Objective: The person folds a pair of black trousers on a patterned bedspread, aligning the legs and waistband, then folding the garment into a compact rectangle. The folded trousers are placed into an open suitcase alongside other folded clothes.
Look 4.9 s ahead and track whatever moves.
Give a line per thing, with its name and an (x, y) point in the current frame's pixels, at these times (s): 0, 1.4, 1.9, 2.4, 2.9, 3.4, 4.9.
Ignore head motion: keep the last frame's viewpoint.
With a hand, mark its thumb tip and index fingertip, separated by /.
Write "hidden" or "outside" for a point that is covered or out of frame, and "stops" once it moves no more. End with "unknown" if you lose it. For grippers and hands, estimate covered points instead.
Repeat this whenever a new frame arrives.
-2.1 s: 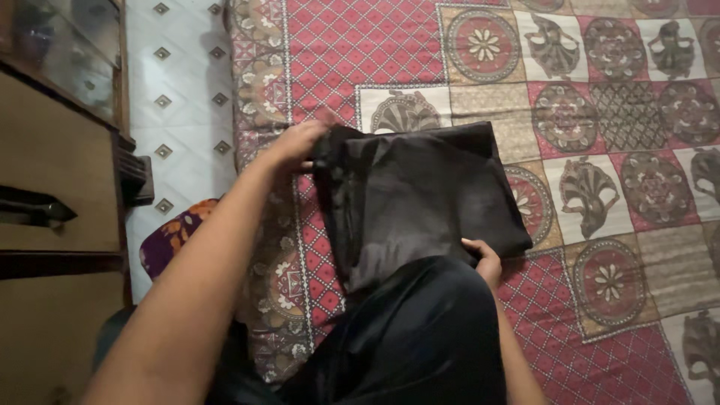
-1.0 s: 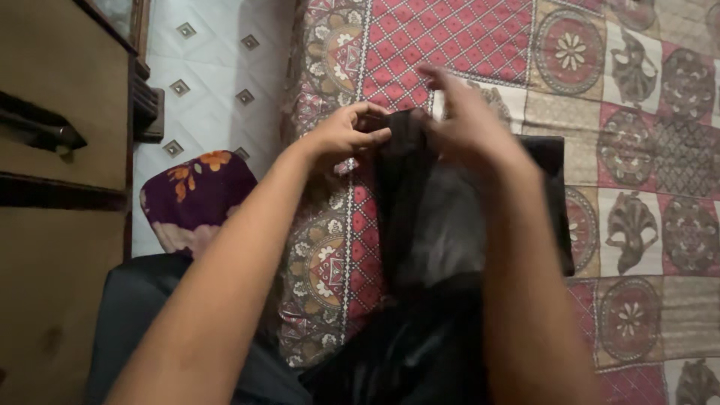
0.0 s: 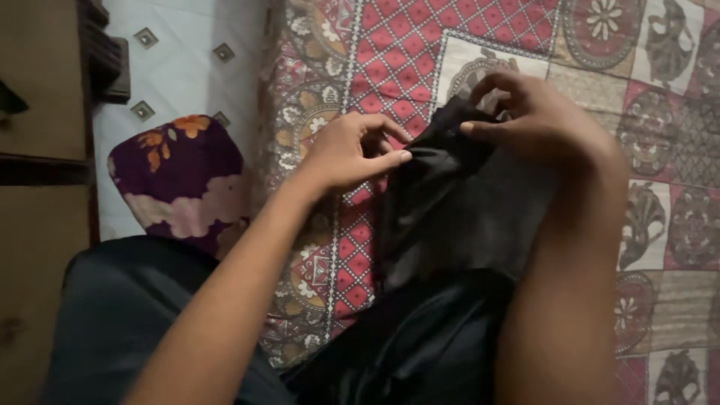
black trousers: (486, 202) (499, 197) (507, 195) (482, 188) (490, 184) (498, 188) (510, 184)
left hand: (405, 158)/(403, 142) (470, 191)/(456, 138) (499, 146)/(468, 116) (409, 99)/(366, 90) (397, 86)/(374, 90) (400, 93)/(405, 74) (395, 113)/(362, 48)
right hand: (466, 134)/(475, 108) (477, 118)/(472, 88) (469, 101)/(487, 90) (452, 18)/(458, 35) (441, 126)/(437, 90) (432, 122)/(436, 91) (385, 98)/(405, 64)

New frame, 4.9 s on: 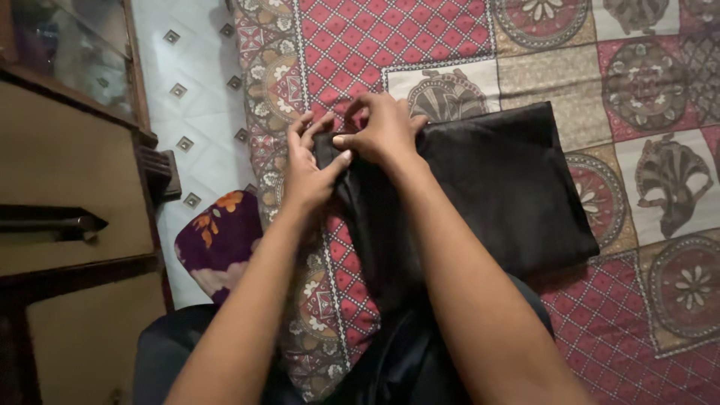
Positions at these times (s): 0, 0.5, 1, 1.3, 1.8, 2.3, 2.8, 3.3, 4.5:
black trousers: (464, 197) (449, 221) (424, 201) (443, 198) (198, 117) outside outside outside outside
left hand: (350, 155)/(315, 113) (381, 276)/(305, 250) (363, 273)/(315, 252) (305, 242)/(246, 209) (13, 239)/outside outside outside outside outside
right hand: (338, 145)/(351, 117) (601, 134)/(617, 144) (526, 226)/(498, 236) (578, 177)/(556, 171) (380, 6)/(392, 8) outside outside outside outside

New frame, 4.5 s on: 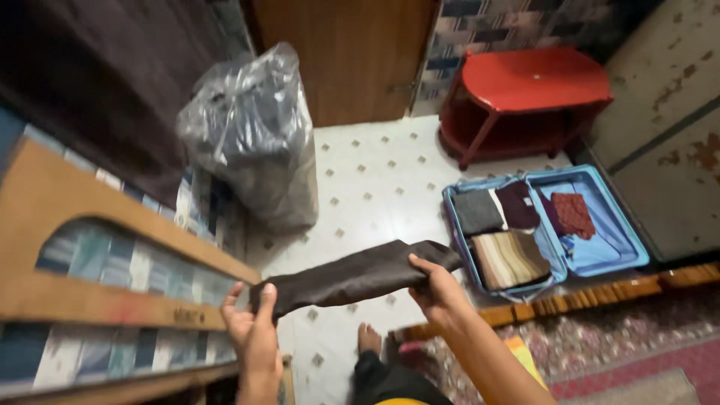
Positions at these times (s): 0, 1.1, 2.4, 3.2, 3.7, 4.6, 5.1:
black trousers: (354, 277) (434, 97) (498, 191) (493, 175) (485, 160) (482, 119) (482, 119)
left hand: (267, 287)/(242, 280) (391, 77)/(393, 86) (472, 169)/(469, 169) (475, 166)/(467, 163) (460, 148)/(461, 141) (499, 50)/(518, 32) (468, 50)/(484, 31)
right hand: (413, 255)/(415, 257) (469, 117)/(469, 123) (495, 226)/(488, 231) (503, 200)/(498, 203) (485, 191)/(496, 194) (521, 76)/(547, 70) (502, 111)/(528, 115)

